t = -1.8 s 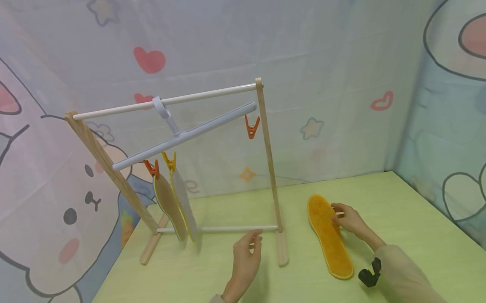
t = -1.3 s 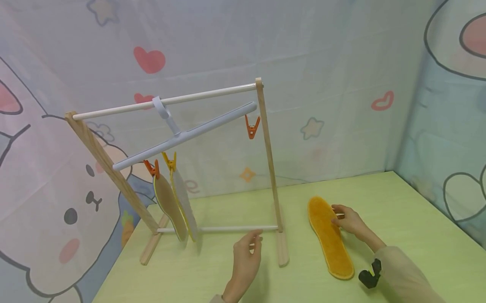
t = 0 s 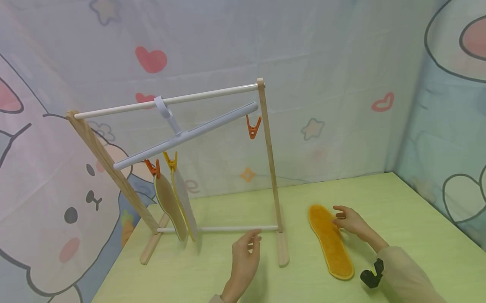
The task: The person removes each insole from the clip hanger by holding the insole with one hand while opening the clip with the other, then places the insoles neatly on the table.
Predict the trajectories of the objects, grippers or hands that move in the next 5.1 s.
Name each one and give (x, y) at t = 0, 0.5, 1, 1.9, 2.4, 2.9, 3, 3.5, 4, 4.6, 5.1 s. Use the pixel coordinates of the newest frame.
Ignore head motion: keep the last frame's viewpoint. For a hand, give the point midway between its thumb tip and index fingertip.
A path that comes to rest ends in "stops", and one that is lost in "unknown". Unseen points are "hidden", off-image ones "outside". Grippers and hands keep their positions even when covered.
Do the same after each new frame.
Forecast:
left hand: (257, 229) (257, 228) (258, 227) (258, 225) (259, 223) (256, 222) (255, 222) (252, 224) (249, 224) (243, 224) (233, 219)
right hand: (326, 210) (327, 209) (326, 208) (317, 205) (310, 204) (301, 208) (299, 209) (295, 213) (291, 217) (288, 221) (288, 225)

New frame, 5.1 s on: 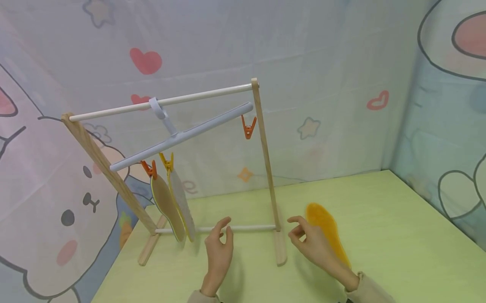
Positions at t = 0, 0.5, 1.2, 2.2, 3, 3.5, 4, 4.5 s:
left hand: (230, 219) (224, 215) (215, 212) (199, 209) (185, 204) (182, 202) (179, 199) (179, 197)
right hand: (284, 224) (283, 226) (284, 227) (282, 229) (282, 230) (279, 232) (276, 232) (274, 231)

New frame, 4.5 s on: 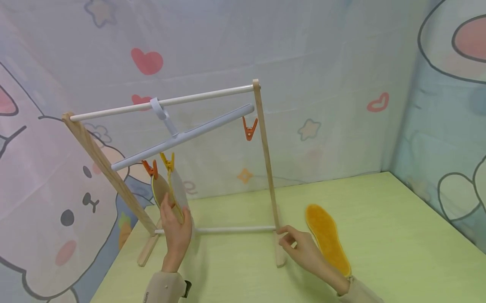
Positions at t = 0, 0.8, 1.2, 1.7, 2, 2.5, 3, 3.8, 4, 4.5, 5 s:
left hand: (179, 197) (177, 192) (177, 189) (174, 184) (172, 180) (170, 176) (169, 170) (167, 164) stops
right hand: (274, 232) (270, 230) (266, 229) (259, 229) (256, 228) (249, 221) (243, 217) (240, 215) stops

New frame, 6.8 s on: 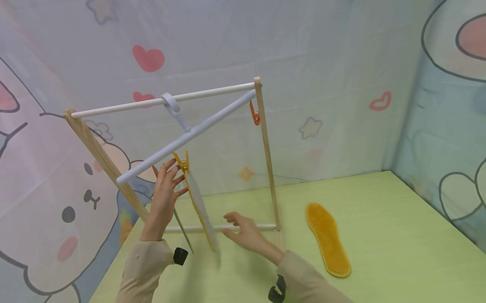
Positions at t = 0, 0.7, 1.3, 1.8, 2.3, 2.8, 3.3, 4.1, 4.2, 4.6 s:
right hand: (223, 219) (209, 210) (198, 204) (191, 200) (192, 197) (197, 195) (203, 198) (208, 203) stops

